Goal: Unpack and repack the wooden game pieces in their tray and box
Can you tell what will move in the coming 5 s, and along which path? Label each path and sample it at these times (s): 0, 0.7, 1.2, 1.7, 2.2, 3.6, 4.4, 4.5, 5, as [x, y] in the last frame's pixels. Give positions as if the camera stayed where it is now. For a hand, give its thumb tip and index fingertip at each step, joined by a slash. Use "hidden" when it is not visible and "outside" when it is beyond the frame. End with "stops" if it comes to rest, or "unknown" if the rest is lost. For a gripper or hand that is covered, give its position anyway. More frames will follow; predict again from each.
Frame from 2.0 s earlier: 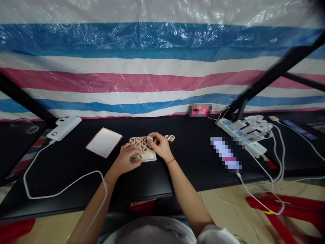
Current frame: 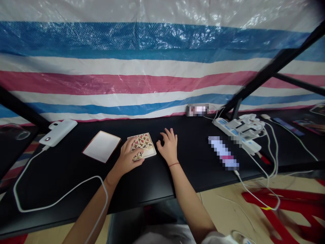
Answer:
round wooden game piece: [165, 139] [163, 140] [153, 140] [147, 148] [149, 147] [149, 153] [148, 151] hidden hidden
left hand: [141, 158]/[142, 153] [141, 158]/[142, 152] [142, 157]/[143, 150] [144, 153]/[144, 146] [141, 153]/[141, 148] [145, 157]/[143, 150] [144, 156]/[143, 151] [144, 156]/[143, 151] [145, 156]/[146, 150]
right hand: [161, 142]/[160, 135] [164, 142]/[160, 138] [153, 141]/[152, 137] [144, 150]/[145, 146] [147, 147]/[147, 144] [144, 154]/[146, 153] [145, 154]/[146, 151] [147, 152]/[145, 150] [154, 145]/[153, 147]

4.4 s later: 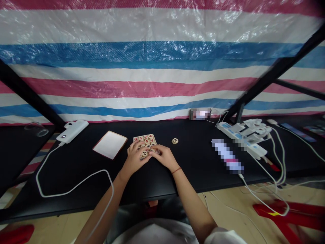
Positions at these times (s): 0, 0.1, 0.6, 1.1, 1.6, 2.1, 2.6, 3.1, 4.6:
round wooden game piece: [175, 141] [175, 141] [175, 141] [174, 140] [164, 142] [163, 142] [161, 143] [161, 144] hidden
left hand: [148, 155]/[148, 150] [148, 155]/[148, 150] [150, 154]/[151, 149] [154, 154]/[152, 152] [156, 155]/[155, 149] [156, 148]/[157, 147] [158, 152]/[156, 153] [156, 152]/[156, 154] [121, 144]/[119, 142]
right hand: [150, 153]/[150, 150] [152, 151]/[150, 149] [158, 144]/[157, 146] [172, 141]/[172, 137] [163, 143]/[164, 138] [162, 143]/[162, 139] [161, 144]/[161, 140] [160, 145]/[160, 142] [158, 150]/[158, 145]

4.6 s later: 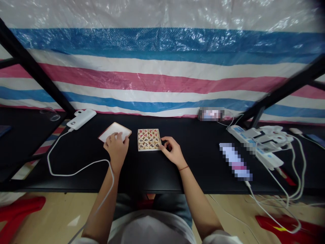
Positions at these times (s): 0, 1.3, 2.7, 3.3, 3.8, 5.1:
printed box lid with white interior: [115, 134] [149, 138] stops
left hand: [126, 136]/[123, 134] [138, 138]/[138, 134] [127, 130]/[128, 136] [131, 133]/[130, 140] [131, 135]/[130, 141] [132, 133]/[131, 138]
right hand: [161, 146]/[161, 141] [159, 141]/[159, 136] [164, 134]/[164, 139] stops

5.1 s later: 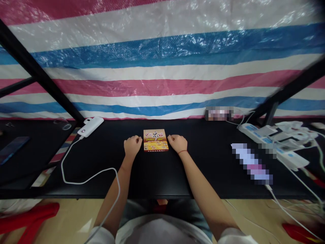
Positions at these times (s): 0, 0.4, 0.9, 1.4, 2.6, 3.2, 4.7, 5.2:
printed box lid with white interior: [155, 140] [155, 140] [155, 140] [155, 140] [136, 135] [130, 141] [126, 144] [126, 144]
left hand: [139, 138]/[139, 142] [139, 138]/[139, 142] [139, 138]/[139, 142] [140, 138]/[140, 141] [140, 144]/[126, 132] [141, 140]/[142, 137] [145, 134]/[145, 133] [154, 132]/[152, 129]
right hand: [169, 136]/[171, 143] [169, 136]/[170, 143] [169, 136]/[171, 143] [169, 136]/[171, 143] [167, 134]/[165, 133] [167, 137]/[164, 137] [163, 138]/[162, 137] [157, 134]/[155, 129]

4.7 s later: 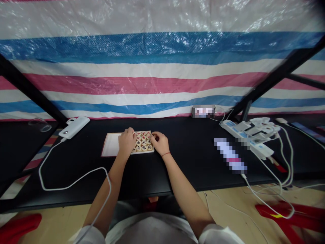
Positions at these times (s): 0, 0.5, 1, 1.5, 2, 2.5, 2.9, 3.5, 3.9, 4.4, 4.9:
round wooden game piece: hidden [143, 130] [160, 129] [160, 129] [160, 129] [160, 129] [160, 129] hidden hidden hidden hidden
round wooden game piece: hidden hidden hidden hidden hidden hidden [144, 133] [160, 128] stops
left hand: [134, 134]/[134, 133] [142, 131]/[140, 128] [132, 133]/[132, 135] [133, 133]/[132, 136] [133, 134]/[133, 135] [136, 131]/[137, 130] [144, 133]/[142, 132] [131, 132]/[133, 132] [131, 134]/[132, 134] [138, 133]/[137, 136] [144, 133]/[144, 132]
right hand: [152, 136]/[151, 135] [146, 133]/[143, 128] [158, 131]/[159, 128] [152, 134]/[151, 133] [152, 134]/[151, 133] [151, 133]/[150, 130] [144, 137]/[143, 133] [161, 131]/[160, 129] [160, 130]/[160, 128] [150, 133]/[150, 129] [145, 136]/[144, 131]

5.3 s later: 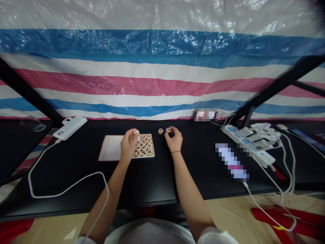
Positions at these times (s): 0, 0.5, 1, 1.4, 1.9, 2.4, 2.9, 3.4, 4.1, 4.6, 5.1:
round wooden game piece: [137, 132] [145, 138] [164, 132] stops
round wooden game piece: hidden hidden hidden hidden hidden hidden [143, 134] [156, 131] [171, 132] stops
left hand: [138, 134]/[136, 130] [144, 141]/[145, 135] [146, 140]/[146, 134] [140, 138]/[142, 134] [138, 137]/[141, 135] [141, 136]/[140, 140] [144, 135]/[142, 135] [145, 135]/[143, 133] [141, 134]/[138, 130] [145, 136]/[142, 131] [147, 141]/[149, 136]
right hand: [167, 132]/[168, 128] [149, 138]/[149, 135] [163, 132]/[161, 128] [166, 134]/[166, 132] [165, 134]/[166, 131] [151, 136]/[151, 136] [153, 136]/[151, 132] [157, 134]/[157, 130] [171, 133]/[171, 132] [170, 133]/[169, 132] [147, 140]/[148, 134]

